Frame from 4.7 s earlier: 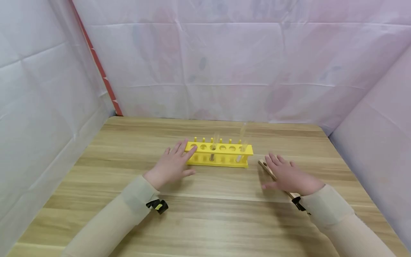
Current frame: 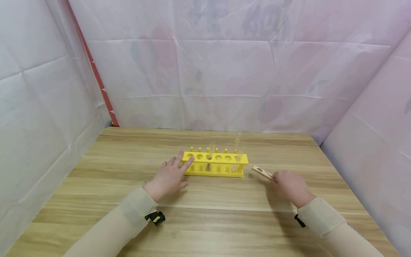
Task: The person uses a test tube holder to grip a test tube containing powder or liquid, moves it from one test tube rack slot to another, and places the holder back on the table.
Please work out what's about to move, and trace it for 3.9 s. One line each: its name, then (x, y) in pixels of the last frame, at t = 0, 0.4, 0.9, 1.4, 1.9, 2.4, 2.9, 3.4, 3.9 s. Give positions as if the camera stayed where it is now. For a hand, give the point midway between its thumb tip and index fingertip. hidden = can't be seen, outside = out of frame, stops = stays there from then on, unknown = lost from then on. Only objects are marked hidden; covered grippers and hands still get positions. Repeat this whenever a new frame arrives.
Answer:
wooden test tube holder: (265, 173) (268, 168) (267, 165) (265, 167) (266, 165) (266, 163) (267, 160) (268, 158) (267, 156)
right hand: (282, 186) (285, 182) (283, 177) (281, 178) (281, 174) (281, 172) (282, 169) stops

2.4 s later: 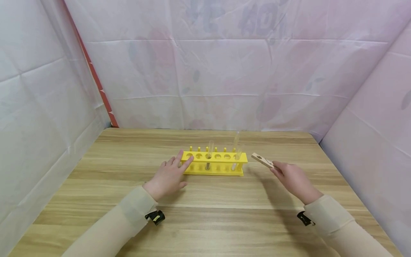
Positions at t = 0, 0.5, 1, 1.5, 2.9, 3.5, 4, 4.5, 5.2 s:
wooden test tube holder: (265, 161) (266, 158) (267, 156) (266, 154) (265, 149) (265, 148) (263, 147) (260, 148) (255, 146)
right hand: (280, 170) (281, 167) (283, 167) (283, 167) (282, 162) (281, 162) (279, 161) (277, 160) (271, 158)

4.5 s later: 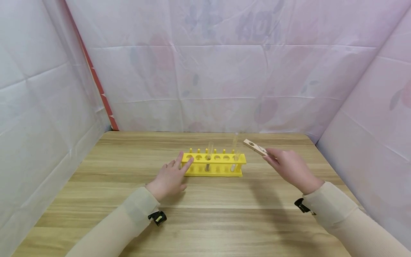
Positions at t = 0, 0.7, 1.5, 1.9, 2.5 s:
wooden test tube holder: (258, 148) (253, 147) (248, 147) (245, 147) (242, 147)
right hand: (274, 161) (268, 159) (263, 158) (261, 158) (255, 157)

